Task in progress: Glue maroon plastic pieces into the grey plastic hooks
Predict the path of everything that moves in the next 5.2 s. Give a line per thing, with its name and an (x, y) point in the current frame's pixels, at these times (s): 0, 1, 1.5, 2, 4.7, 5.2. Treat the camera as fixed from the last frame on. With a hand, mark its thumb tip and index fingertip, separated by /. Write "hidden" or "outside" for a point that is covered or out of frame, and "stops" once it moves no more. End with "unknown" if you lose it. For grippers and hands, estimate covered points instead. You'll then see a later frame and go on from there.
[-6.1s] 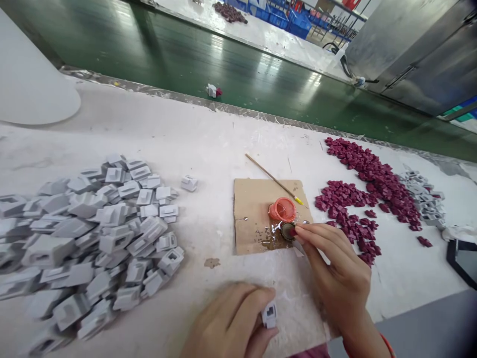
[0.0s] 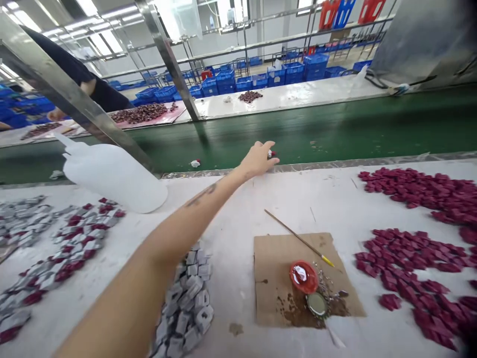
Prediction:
grey plastic hook: (269, 154) (235, 167) stops
maroon plastic piece: (274, 155) (239, 168) stops
grey plastic hook: hidden hidden hidden outside (273, 160) (273, 160)
maroon plastic piece: hidden outside (308, 321) (302, 318) (268, 173) (268, 173)
right hand: (367, 269)/(375, 258) outside (342, 325)/(320, 316) (335, 321)/(315, 316) unknown

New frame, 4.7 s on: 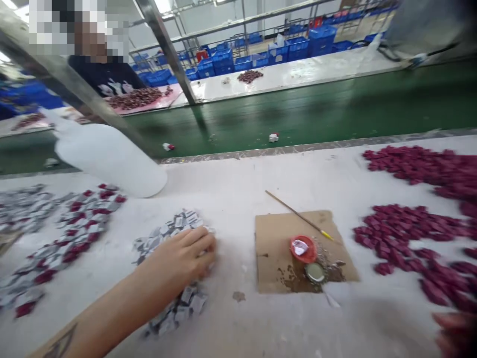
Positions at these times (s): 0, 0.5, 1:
maroon plastic piece: hidden outside (316, 276)

